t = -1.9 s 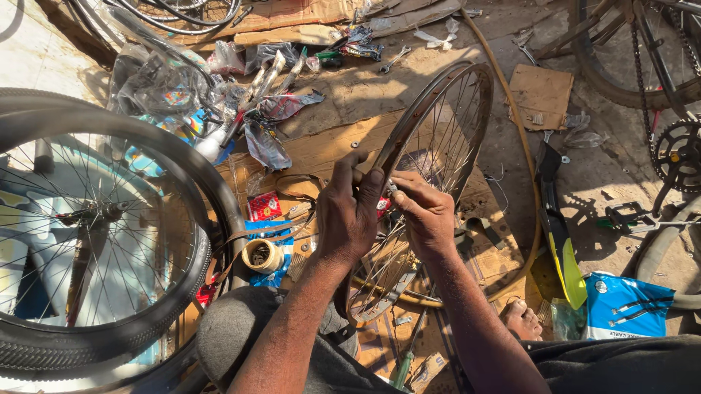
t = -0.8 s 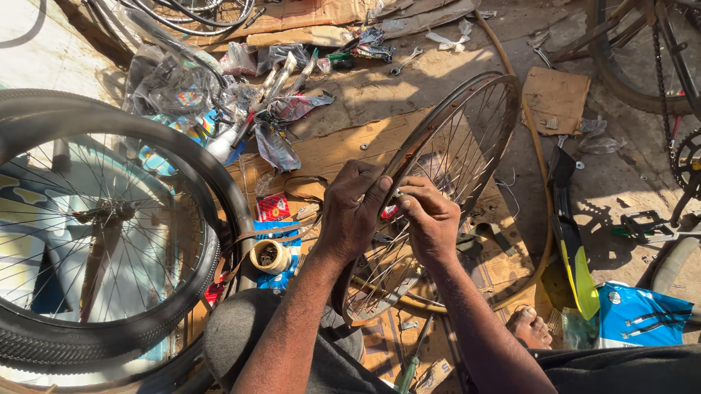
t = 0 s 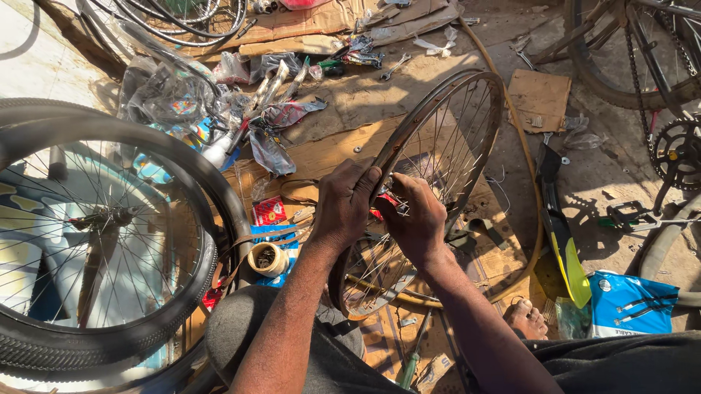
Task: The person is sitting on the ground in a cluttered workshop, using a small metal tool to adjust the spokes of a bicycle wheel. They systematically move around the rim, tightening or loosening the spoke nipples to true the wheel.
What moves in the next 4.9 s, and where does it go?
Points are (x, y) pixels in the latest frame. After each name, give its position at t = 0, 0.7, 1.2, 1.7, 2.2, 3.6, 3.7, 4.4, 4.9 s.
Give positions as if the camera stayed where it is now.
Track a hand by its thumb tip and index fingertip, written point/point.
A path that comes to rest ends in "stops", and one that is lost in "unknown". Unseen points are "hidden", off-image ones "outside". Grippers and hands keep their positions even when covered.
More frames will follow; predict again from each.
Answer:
rusty spoked bicycle wheel without tire: (419, 192) (413, 190) (416, 194) (413, 190) (418, 186) (451, 181) (453, 178) (438, 183) (426, 192)
left hand: (375, 165)/(377, 157) (373, 163)/(376, 160) (376, 167)/(380, 158) (368, 164)/(375, 153) (370, 165)/(378, 154) (452, 137)/(443, 122) (456, 134)/(454, 117) (423, 149)/(421, 134) (396, 165)/(397, 147)
right hand: (376, 198)/(394, 173) (371, 192)/(381, 171) (387, 185)/(391, 176) (391, 187)/(387, 176) (396, 182)/(390, 171) (447, 158)/(453, 145) (452, 153)/(459, 139) (445, 147)/(433, 146) (382, 184)/(389, 177)

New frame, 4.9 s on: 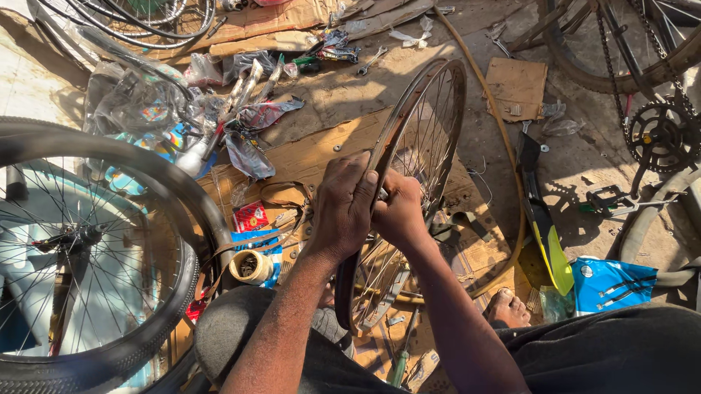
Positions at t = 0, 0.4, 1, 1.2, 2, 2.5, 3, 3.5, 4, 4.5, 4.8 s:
small metal spoke wrench: (382, 194) (381, 189) (377, 199) (381, 198) (355, 205) (367, 205) (353, 199) (366, 203) (374, 203) (370, 201) (374, 197)
left hand: (372, 169)/(373, 150) (370, 167)/(374, 151) (368, 173)/(371, 151) (371, 175)/(373, 152) (344, 185)/(353, 166) (357, 181)/(362, 163) (343, 179)/(350, 163) (357, 180)/(365, 167) (359, 180)/(363, 162) (359, 181)/(362, 166) (360, 180)/(358, 167)
right hand: (362, 187)/(368, 180) (372, 192)/(380, 177) (380, 195)/(383, 181) (359, 190)/(369, 179) (361, 213)/(363, 205) (361, 216)/(351, 201) (355, 211)/(356, 199) (351, 210)/(346, 197) (356, 196)/(371, 193) (374, 205)/(361, 180) (359, 201)/(365, 180)

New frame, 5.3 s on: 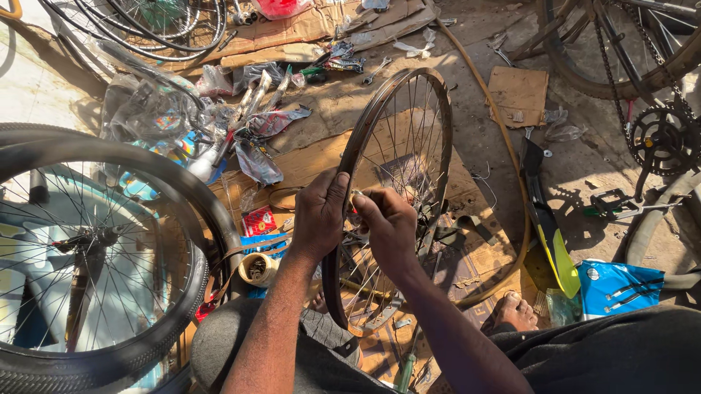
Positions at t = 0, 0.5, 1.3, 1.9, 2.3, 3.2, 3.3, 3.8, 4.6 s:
rusty spoked bicycle wheel without tire: (389, 200) (393, 205) (393, 211) (390, 211) (387, 210) stops
small metal spoke wrench: (355, 196) (374, 185) (367, 195) (361, 187) (357, 195) (360, 196) (365, 193) (362, 195) (363, 200)
left hand: (344, 173)/(351, 182) (350, 184)/(354, 181) (353, 180)/(359, 171) (352, 180)/(355, 162) (345, 172)/(352, 162) (348, 175)/(354, 165) (352, 177)/(357, 164) (349, 179)/(354, 165) (356, 185)/(359, 169)
right hand: (361, 198)/(360, 199) (379, 184)/(375, 176) (364, 204)/(363, 191) (366, 185)/(353, 186) (354, 208)/(358, 193) (356, 200)/(355, 188) (352, 189)/(365, 184) (359, 204)/(369, 189) (346, 191)/(362, 189)

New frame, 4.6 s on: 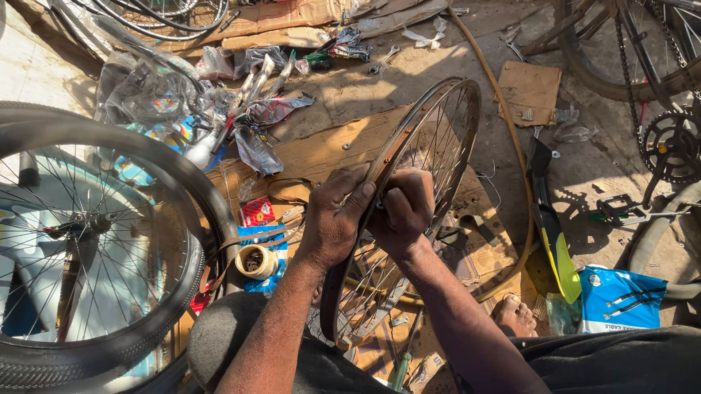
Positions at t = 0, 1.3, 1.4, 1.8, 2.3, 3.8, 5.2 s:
rusty spoked bicycle wheel without tire: (401, 212) (404, 217) (404, 218) (408, 217) (405, 217) (416, 216) (420, 200)
small metal spoke wrench: (380, 201) (381, 207) (381, 207) (389, 210) (387, 209) (419, 206) (394, 200)
left hand: (374, 185)/(376, 169) (374, 190)/(377, 172) (373, 188)/(375, 172) (379, 193)/(382, 175) (382, 194)/(383, 175) (389, 229)/(391, 199) (381, 186)/(380, 173)
right hand: (362, 191)/(379, 190) (363, 199)/(380, 193) (362, 208)/(367, 192) (373, 208)/(384, 186) (386, 218)/(379, 195) (414, 210)/(418, 201) (395, 189)/(384, 182)

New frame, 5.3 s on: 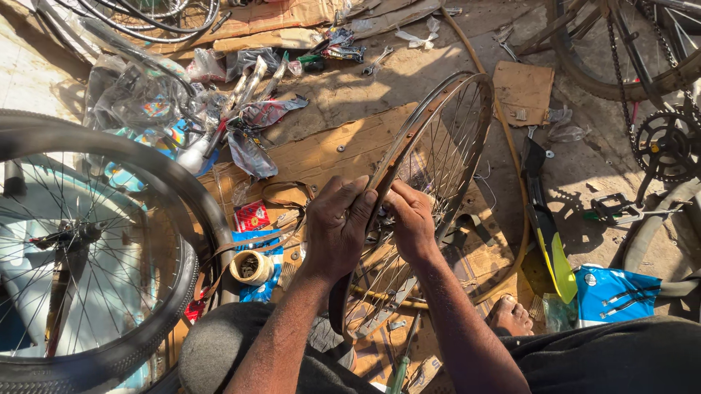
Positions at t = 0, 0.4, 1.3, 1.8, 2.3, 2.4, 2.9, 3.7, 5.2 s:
rusty spoked bicycle wheel without tire: (412, 205) (407, 207) (410, 198) (418, 201) (416, 206) (417, 210) (414, 213) (438, 209) (415, 199)
small metal spoke wrench: (384, 202) (376, 204) (368, 197) (367, 203) (379, 201) (381, 208) (380, 208) hidden (401, 170)
left hand: (372, 193)/(371, 179) (364, 187)/(364, 180) (351, 192)/(359, 176) (356, 188)/(357, 191) (368, 185)/(353, 204) (371, 186)/(356, 214) (374, 187)/(371, 222) (390, 193)/(393, 172) (373, 175)/(375, 171)
right hand: (387, 192)/(373, 184) (378, 213)/(380, 197) (371, 202)/(367, 185) (374, 206)/(366, 186) (386, 208)/(384, 188) (386, 213)/(385, 196) (387, 214)/(384, 197) (374, 206)/(370, 214) (413, 174)/(412, 166)

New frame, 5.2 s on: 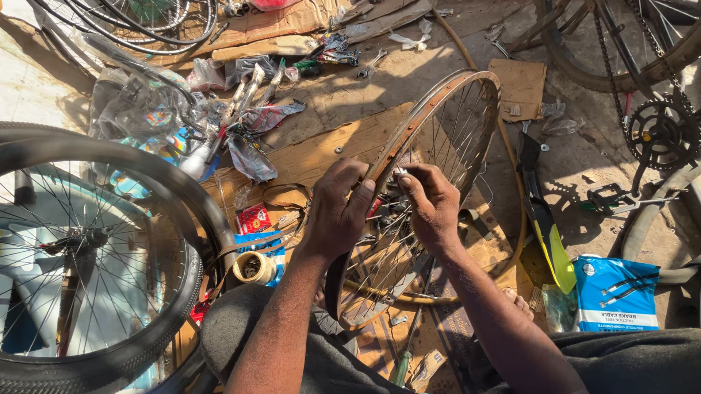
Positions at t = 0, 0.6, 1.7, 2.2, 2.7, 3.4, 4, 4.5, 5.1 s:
rusty spoked bicycle wheel without tire: (414, 200) (406, 208) (415, 184) (426, 183) (449, 177) (432, 174) (424, 178) (424, 179) (434, 182)
small metal spoke wrench: (400, 173) (389, 195) (385, 177) (390, 183) (382, 185) (397, 179) (399, 181) (403, 178) (401, 189)
left hand: (372, 178)/(374, 174) (373, 171)/(370, 176) (364, 161)/(369, 150) (373, 172)/(374, 166) (374, 179)/(379, 167) (379, 173)/(380, 167) (384, 175)/(381, 166) (391, 174)/(385, 162) (392, 176)/(389, 163)
right hand: (411, 176)/(410, 168) (389, 202)/(393, 192) (393, 191)/(391, 178) (393, 192)/(390, 179) (387, 182)/(379, 181) (383, 190)/(400, 175) (388, 191)/(405, 168) (413, 175)/(401, 173) (409, 181)/(403, 172)

